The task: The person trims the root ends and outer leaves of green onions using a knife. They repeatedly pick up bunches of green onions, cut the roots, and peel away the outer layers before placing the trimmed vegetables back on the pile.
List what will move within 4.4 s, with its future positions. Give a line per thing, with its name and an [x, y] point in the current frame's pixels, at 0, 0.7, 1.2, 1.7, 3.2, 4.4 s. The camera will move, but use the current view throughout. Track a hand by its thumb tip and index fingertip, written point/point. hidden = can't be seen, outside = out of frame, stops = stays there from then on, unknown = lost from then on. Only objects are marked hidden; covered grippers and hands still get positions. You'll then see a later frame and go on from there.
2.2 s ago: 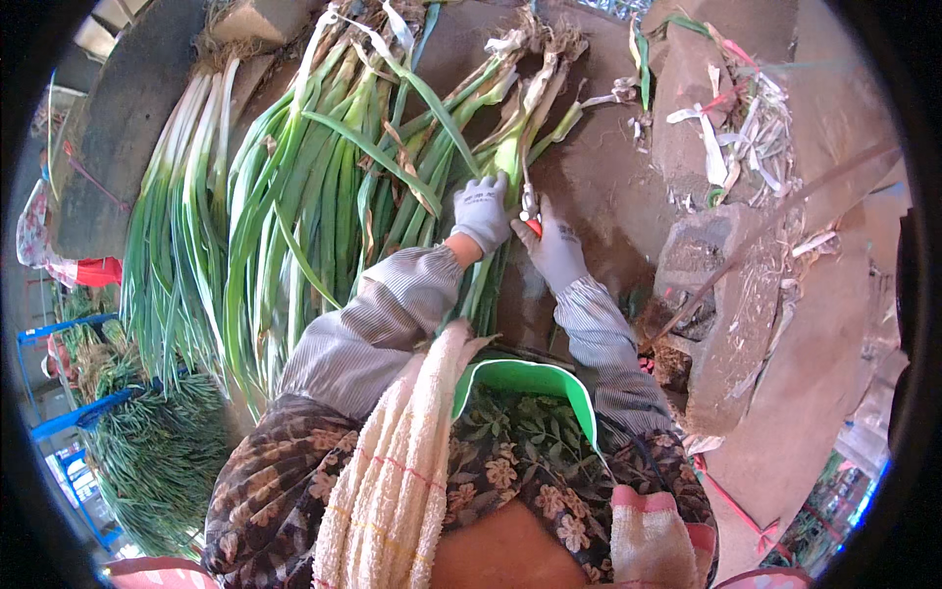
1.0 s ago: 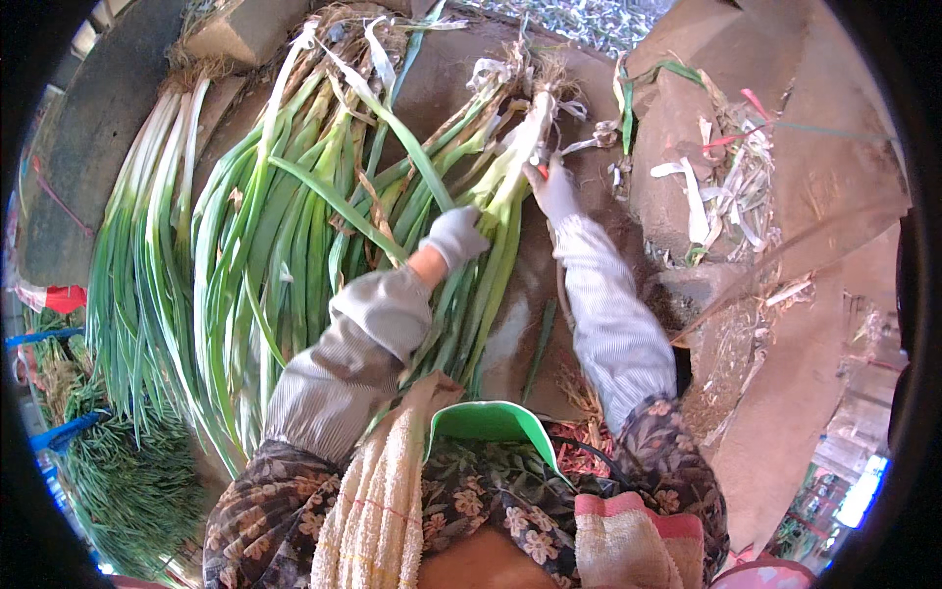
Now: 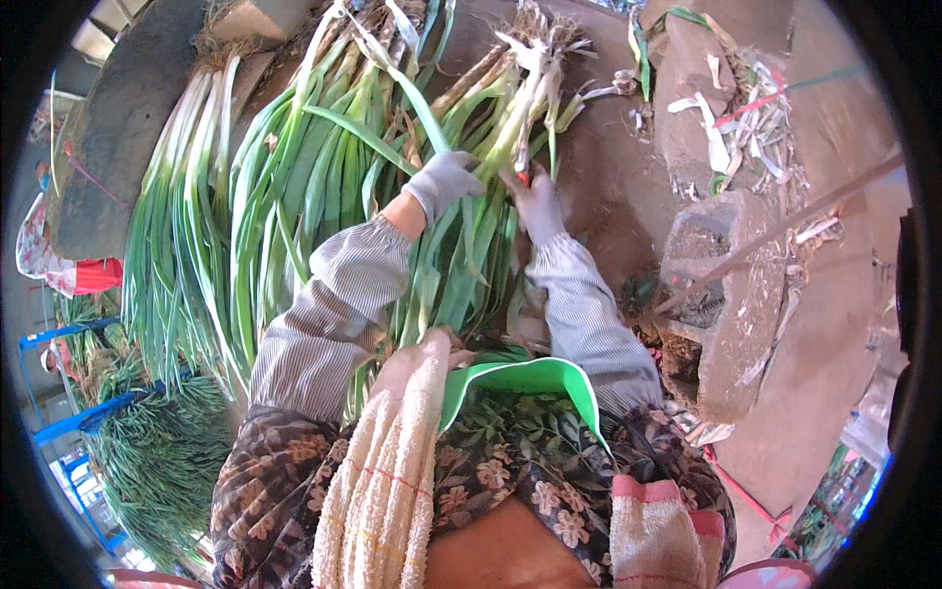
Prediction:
orange-handled trimming tool: [523, 177] [569, 193] [542, 231] [563, 244] [564, 86] [593, 174]
bunch of green onions: [493, 159] [418, 142] [382, 131] stops
left hand: [478, 189]/[472, 165] [410, 150]/[414, 129] [503, 192]/[501, 169] [493, 169]/[495, 135] [510, 187]/[504, 185] [509, 196]/[510, 206]
right hand: [501, 175]/[515, 168] [555, 200]/[583, 190] [524, 238]/[550, 221] [556, 262]/[582, 229] [549, 93]/[560, 85] [524, 204]/[520, 204]

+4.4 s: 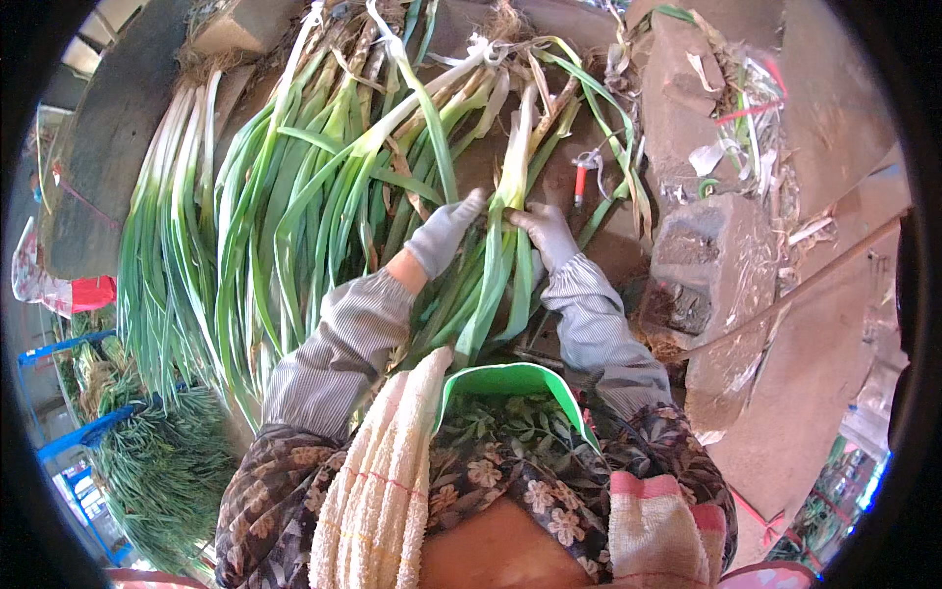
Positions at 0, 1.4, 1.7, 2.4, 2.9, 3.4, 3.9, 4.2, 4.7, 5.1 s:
bunch of green onions: [364, 150] [462, 158] [460, 166] [407, 162] [289, 320] [260, 380] [283, 396] [264, 358] [166, 367] [157, 230]
left hand: [490, 207]/[492, 216] [458, 118]/[459, 108] [476, 133]/[462, 116] [431, 151]/[413, 128] [346, 312]/[350, 271] [284, 366]/[340, 310] [302, 380]/[343, 329] [299, 339]/[308, 318] [177, 371]/[172, 347] [169, 212]/[173, 192]
right hand: [507, 214]/[503, 213] [489, 140]/[469, 140] [461, 164]/[463, 153] [507, 110]/[546, 88] [631, 36]/[645, 32] [464, 84]/[437, 25] [515, 65]/[504, 57] [509, 36]/[525, 34] [517, 31]/[528, 10] [290, 123]/[314, 105]

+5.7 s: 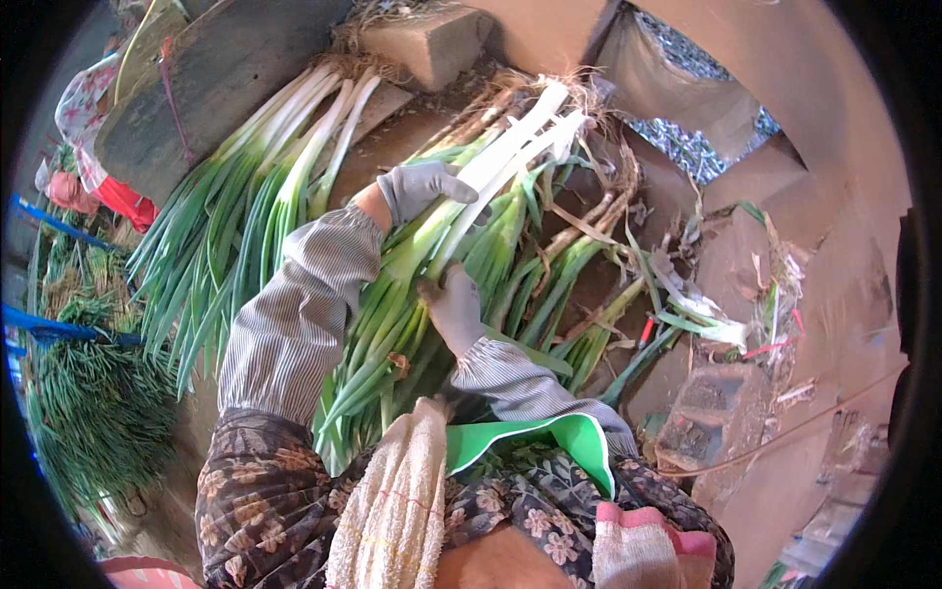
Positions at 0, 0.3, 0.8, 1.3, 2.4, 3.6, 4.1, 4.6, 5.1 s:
bunch of green onions: [442, 221] [474, 234] [527, 294] [555, 329] [472, 428] [288, 129] [299, 156] stops
left hand: [473, 198]/[485, 197] [488, 206]/[506, 197] [536, 272]/[534, 256] [530, 316]/[523, 290] outside [309, 121]/[290, 105] [413, 179]/[414, 143] [576, 369]/[586, 339] [560, 365]/[574, 346]
right hand: [422, 280]/[434, 269] [456, 291]/[466, 291] [622, 254]/[614, 241] [743, 220]/[740, 219] [495, 318]/[486, 327] [573, 368]/[568, 369] [606, 389]/[613, 386] [628, 331]/[636, 335] [624, 327]/[637, 329]

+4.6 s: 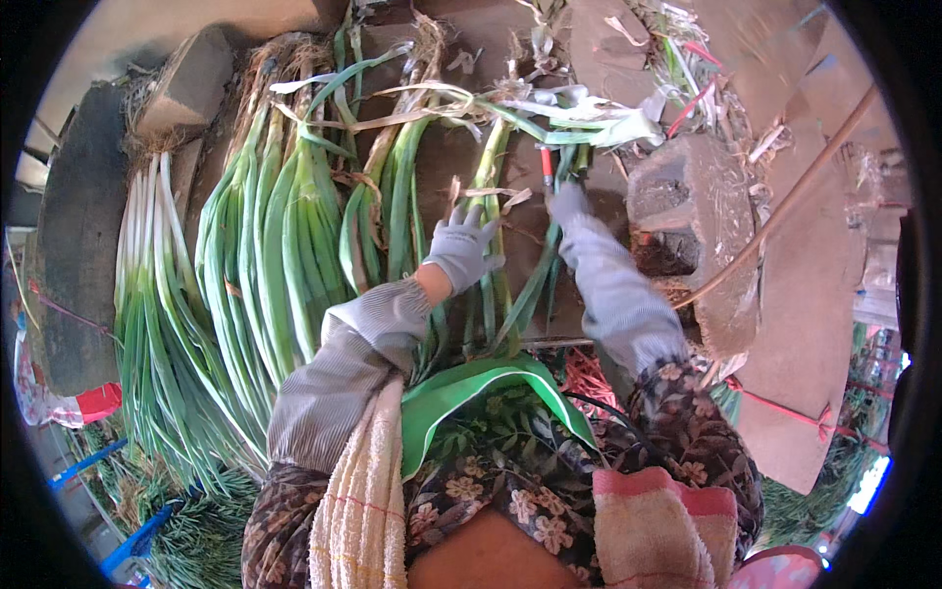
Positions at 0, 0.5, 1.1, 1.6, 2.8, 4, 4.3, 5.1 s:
orange-handled trimming tool: [548, 162] [548, 162] [507, 209] [574, 245] [517, 258] [535, 154] [544, 164] [464, 212]
thin green onion: [484, 184] [484, 184] [484, 184] [484, 184] [489, 209] [491, 195] stops
left hand: [511, 263]/[505, 225] [501, 266]/[504, 237] [524, 219]/[527, 227] [586, 268]/[579, 269] [478, 239]/[477, 215] [479, 239]/[471, 215] [484, 234]/[486, 211] [389, 192]/[383, 188]
right hand: [558, 185]/[571, 184] [550, 184]/[568, 178] [546, 289]/[543, 279] [574, 266]/[573, 252] [522, 276]/[529, 241] [531, 161]/[547, 138] [541, 176]/[557, 149] [461, 228]/[469, 189]

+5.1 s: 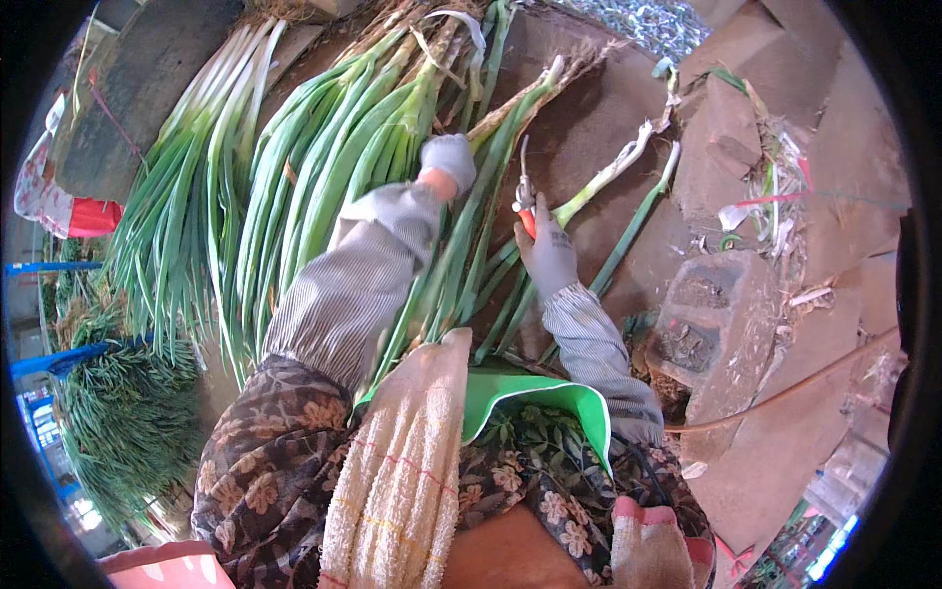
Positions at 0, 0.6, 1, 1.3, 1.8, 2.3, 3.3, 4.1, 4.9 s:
orange-handled trimming tool: [525, 214] [511, 196] [576, 121] [545, 170] [569, 157] [570, 184] [573, 114] [523, 258] [570, 159]
green onion: [493, 152] [497, 145] [517, 132] [509, 135] [516, 173] [533, 221] [582, 207] stops
green onion: hidden hidden hidden hidden [497, 145] [497, 145] [503, 143] [506, 187] [520, 176]
left hand: [467, 162]/[462, 155] [488, 188]/[501, 164] [504, 176]/[493, 151] [506, 163]/[493, 151] [505, 206]/[491, 191] [509, 225]/[497, 207] [500, 193]/[491, 151] [500, 211]/[482, 187] [507, 209]/[500, 193]
right hand: [520, 226]/[543, 195] [510, 211]/[530, 179] [566, 132]/[584, 123] [539, 183]/[561, 152] [564, 166]/[586, 151] [560, 196]/[582, 173] [565, 126]/[581, 116] [537, 274]/[538, 240] [563, 166]/[581, 152]

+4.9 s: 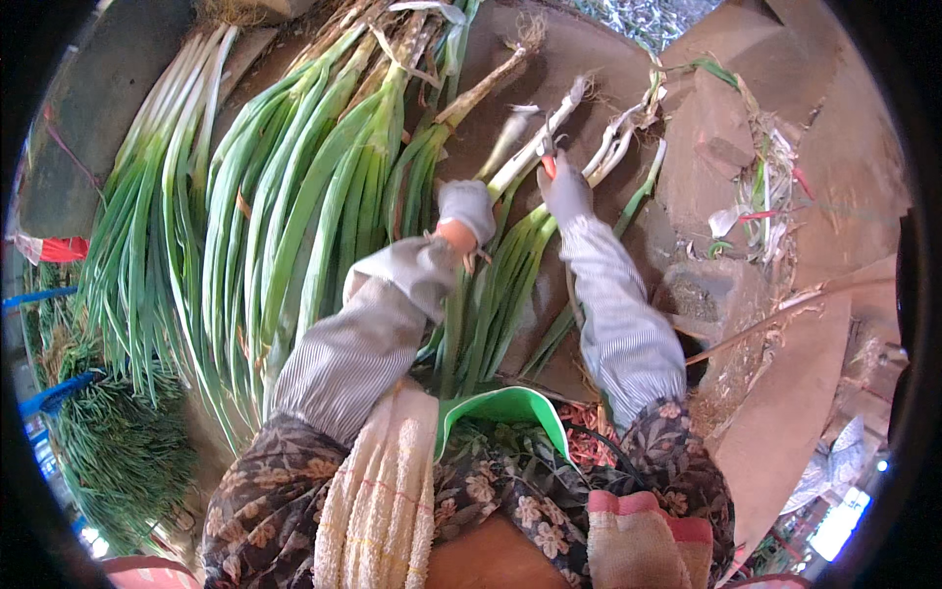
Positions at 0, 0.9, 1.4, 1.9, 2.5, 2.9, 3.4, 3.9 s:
orange-handled trimming tool: [548, 161] [566, 254] [476, 223] [472, 168] [512, 162] [500, 221] [584, 258] hidden
green onion: [495, 188] [527, 204] [537, 207] stops
green onion: [436, 133] [436, 133] [439, 148] [441, 142] [449, 143] [475, 139] [459, 164] [496, 186]
left hand: [482, 219]/[474, 201] [512, 236]/[510, 203] [435, 173]/[425, 157] [438, 177]/[425, 165] [456, 179]/[437, 160] [467, 176]/[446, 159] [444, 195]/[430, 179] [466, 172]/[448, 155]
right hand: [541, 169]/[560, 153] [555, 262]/[581, 240] [474, 237]/[492, 202] [470, 180]/[491, 152] [507, 175]/[527, 150] [498, 236]/[518, 201] [569, 262]/[594, 239] [515, 157]/[511, 153]

